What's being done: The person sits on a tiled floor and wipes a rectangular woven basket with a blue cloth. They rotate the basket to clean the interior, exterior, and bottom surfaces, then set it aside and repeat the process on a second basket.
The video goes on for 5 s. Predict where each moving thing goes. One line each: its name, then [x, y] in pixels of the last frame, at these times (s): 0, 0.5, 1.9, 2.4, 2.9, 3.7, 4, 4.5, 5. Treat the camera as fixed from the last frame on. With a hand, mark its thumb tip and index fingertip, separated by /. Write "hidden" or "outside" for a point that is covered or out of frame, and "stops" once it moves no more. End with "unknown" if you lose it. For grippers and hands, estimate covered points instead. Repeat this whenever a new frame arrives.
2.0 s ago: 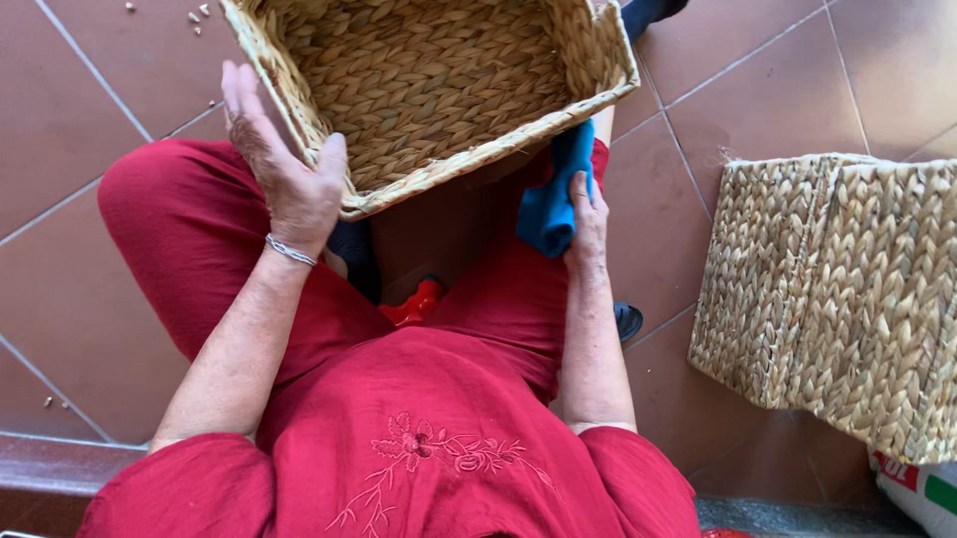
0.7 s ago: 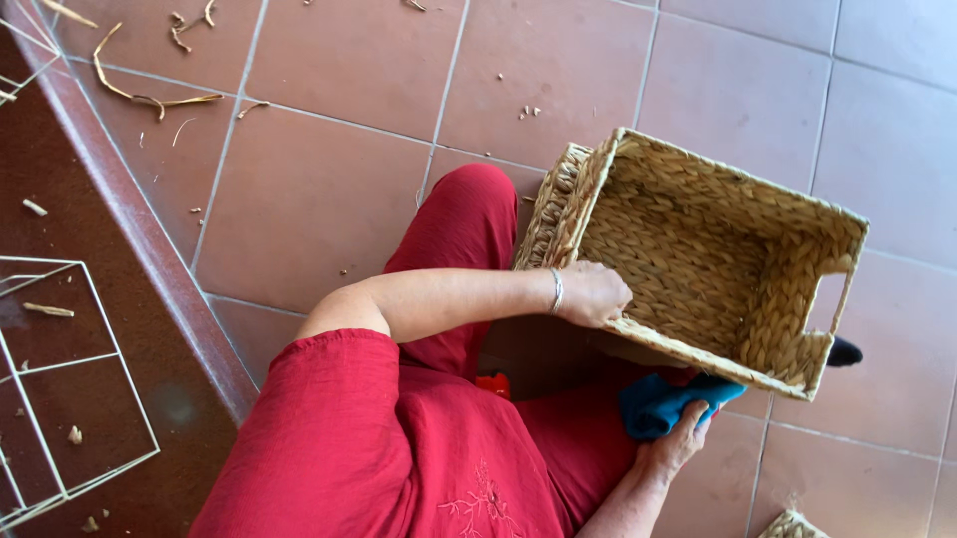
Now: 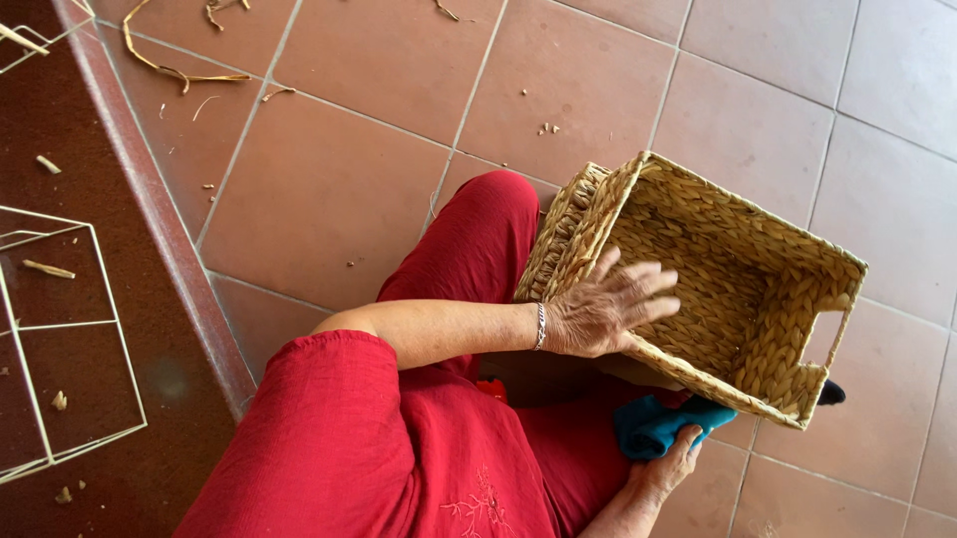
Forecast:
small woven basket: [721, 287] [714, 289] hidden [368, 139] [477, 182] stops
large woven basket: [561, 235] [561, 235] [561, 235] [561, 235] [561, 235] [645, 314] stops
blue cloth: [664, 423] [666, 425] [653, 444] [685, 453] [766, 416] [756, 419] [563, 322] [666, 364] [740, 383]
left hand: [628, 348]/[665, 303] [607, 289]/[575, 230] unknown
right hand: [701, 426]/[706, 410] [701, 427]/[705, 414] [682, 444]/[682, 431] [709, 452]/[714, 445] [745, 416]/[783, 417] [721, 415]/[758, 419] [551, 356]/[574, 338] [641, 384]/[680, 376] [715, 392]/[751, 390]

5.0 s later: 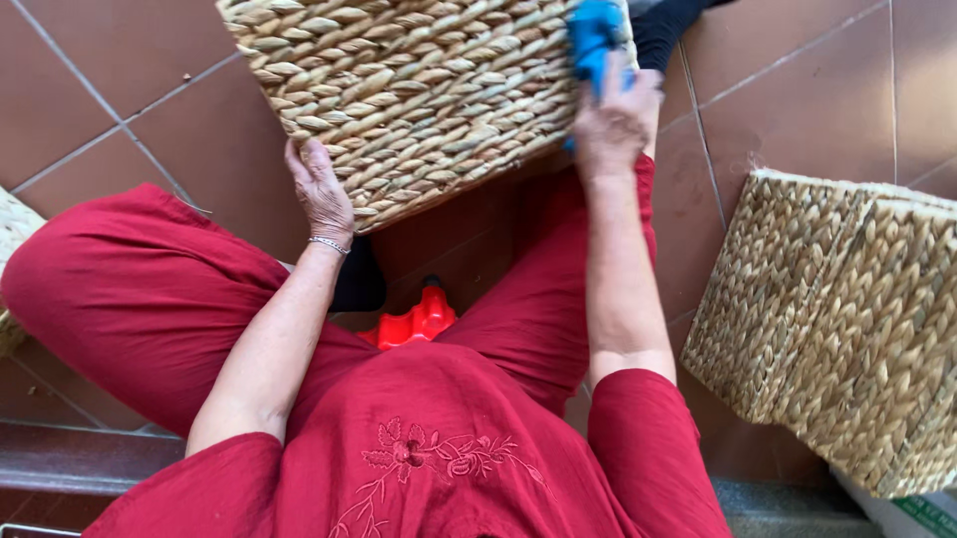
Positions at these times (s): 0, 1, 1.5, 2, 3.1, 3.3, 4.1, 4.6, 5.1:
large woven basket: [426, 93] [435, 54] [423, 71] [419, 81] [441, 95] [437, 90] [447, 90] [464, 84] [451, 86]
blue cloth: [597, 45] outside outside outside [596, 37] [593, 41] outside [315, 111] outside
left hand: [310, 141]/[294, 128] [320, 140]/[294, 125] [318, 146]/[293, 133] [269, 23]/[241, 16] [303, 122]/[269, 91] [304, 119]/[271, 85] [292, 116]/[277, 84] [269, 121]/[272, 88] [275, 118]/[273, 83]
right hand: [580, 79]/[611, 43] [420, 26]/outside outside outside [577, 86]/[635, 34] [555, 90]/[613, 36] [569, 30]/outside [372, 154]/[348, 115] [477, 63]/[521, 14]

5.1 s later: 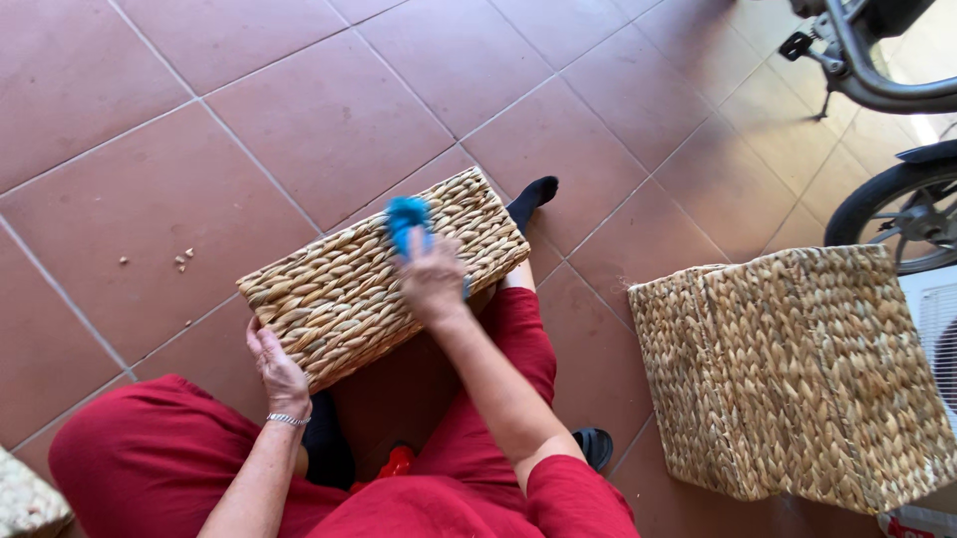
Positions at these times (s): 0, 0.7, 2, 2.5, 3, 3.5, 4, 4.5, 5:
large woven basket: [381, 278] [394, 269] [394, 275] [379, 282] [375, 283] [378, 281] [388, 273] [389, 244] [389, 239]
blue cloth: [410, 226] [475, 209] [345, 234] [334, 283] [483, 225] [339, 323] [377, 283] [473, 219] [317, 274]
left hand: [259, 330]/[259, 311] [268, 330]/[265, 312] [268, 333]/[264, 318] [259, 336]/[255, 322] [270, 334]/[257, 320] [257, 334]/[252, 317] [265, 318]/[255, 304] [278, 284]/[249, 282] [277, 285]/[252, 277]
right hand: [397, 263]/[417, 232] [459, 243]/[479, 213] [377, 260]/[367, 230] [360, 316]/[358, 289] [473, 254]/[491, 226] [373, 350]/[359, 320] [384, 323]/[388, 287] [468, 247]/[478, 219] [349, 299]/[336, 264]

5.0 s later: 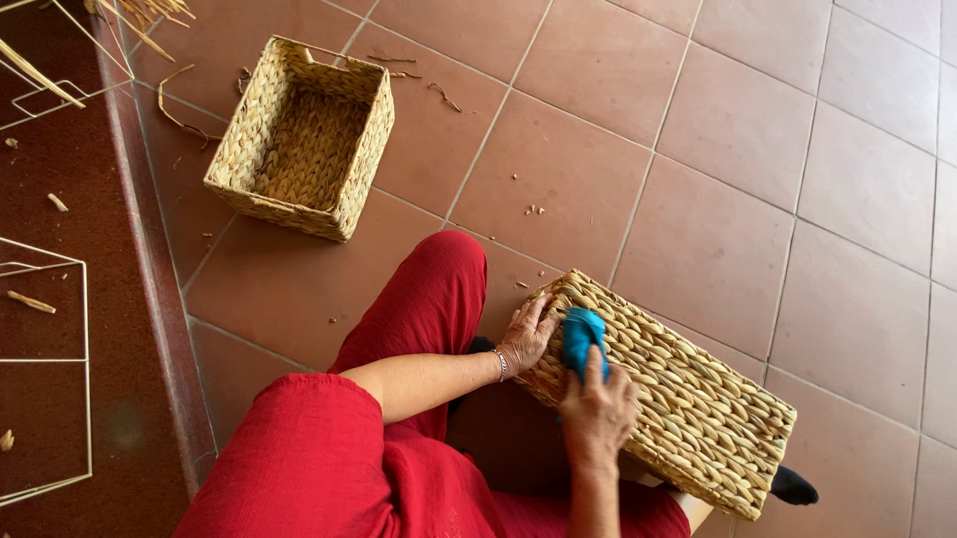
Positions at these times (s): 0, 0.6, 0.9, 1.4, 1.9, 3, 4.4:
large woven basket: [655, 392] [655, 393] [657, 395] [631, 410] [620, 402] [647, 408] [609, 390]
blue cloth: [583, 339] [687, 366] [582, 316] [706, 431] [702, 500] outside [541, 427]
left hand: [559, 314]/[552, 289] [553, 312]/[549, 294] [550, 309]/[549, 292] [527, 329]/[534, 313] [519, 324]/[519, 309] [615, 378]/[568, 377] [514, 334]/[531, 314]
right hand: [575, 377]/[601, 352] [658, 385]/[685, 380] [575, 352]/[601, 328] [670, 455]/[706, 448] [672, 521]/[710, 519] outside [519, 475]/[562, 441]

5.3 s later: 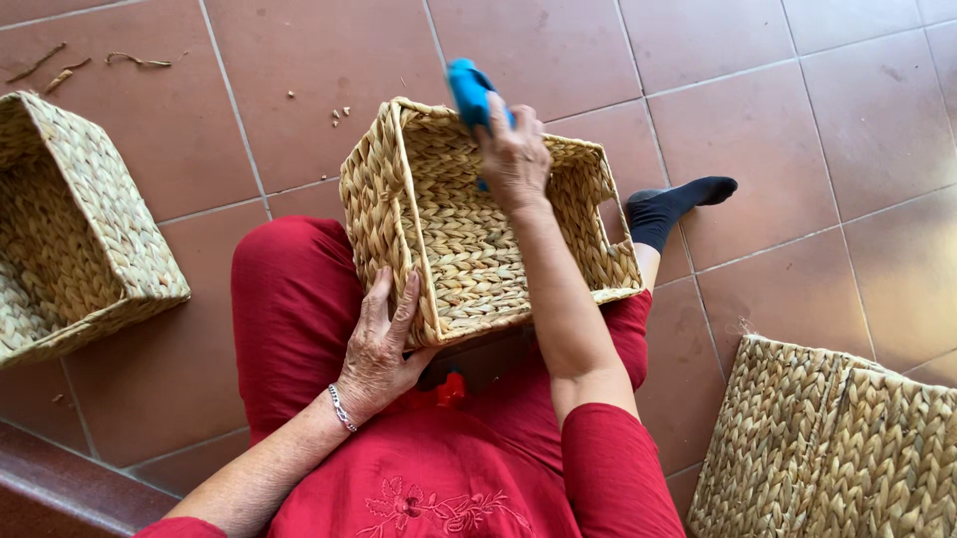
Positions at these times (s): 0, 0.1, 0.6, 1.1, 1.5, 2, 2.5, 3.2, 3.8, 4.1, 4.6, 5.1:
large woven basket: [481, 221] [481, 218] [470, 204] [476, 211] [480, 201] [522, 162] [524, 174] [520, 174] [528, 200] stops
blue cloth: [474, 96] [516, 106] [605, 164] [659, 209] [640, 201] [638, 238] [604, 139] [655, 120] [496, 175] [669, 148] [498, 219] [478, 198]
left hand: [437, 345]/[414, 273] [438, 345]/[415, 273] [432, 255]/[395, 190] [427, 140]/[365, 89] [432, 138]/[385, 72] [413, 187]/[382, 162] [421, 190]/[383, 172] [419, 189]/[390, 171] [400, 229]/[392, 204] [399, 233]/[390, 206] [389, 233]/[382, 208] [381, 230]/[385, 208]
right hand: [479, 125]/[495, 89] [516, 130]/[533, 102] [593, 170]/[612, 158] [645, 183]/[645, 192] [642, 172]/[635, 172] [659, 203]/[662, 185] [594, 167]/[626, 135] [638, 142]/[665, 119] [514, 207]/[519, 178] [640, 168]/[678, 147] [521, 257]/[519, 226] [483, 244]/[496, 206]

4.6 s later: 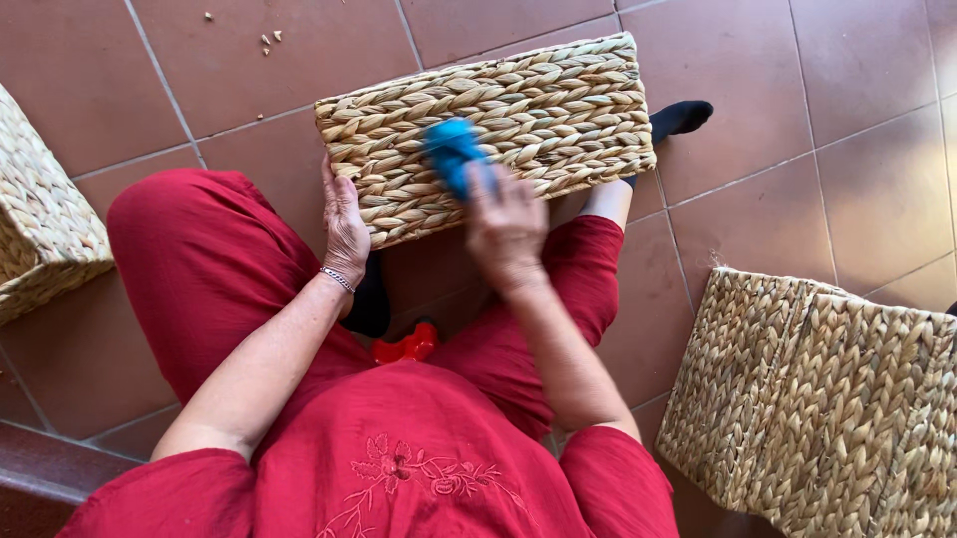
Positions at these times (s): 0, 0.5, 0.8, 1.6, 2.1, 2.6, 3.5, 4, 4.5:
blue cloth: [458, 155] [434, 132] [381, 103] [381, 196] [621, 140] [431, 192] [492, 160] [447, 171] [615, 121]
right hand: [486, 197]/[481, 163] [443, 185]/[454, 140] [425, 140]/[409, 93] [408, 241]/[399, 200] [587, 178]/[625, 149] [459, 231]/[454, 198] [514, 198]/[514, 168] [458, 221]/[466, 183] [605, 159]/[627, 128]

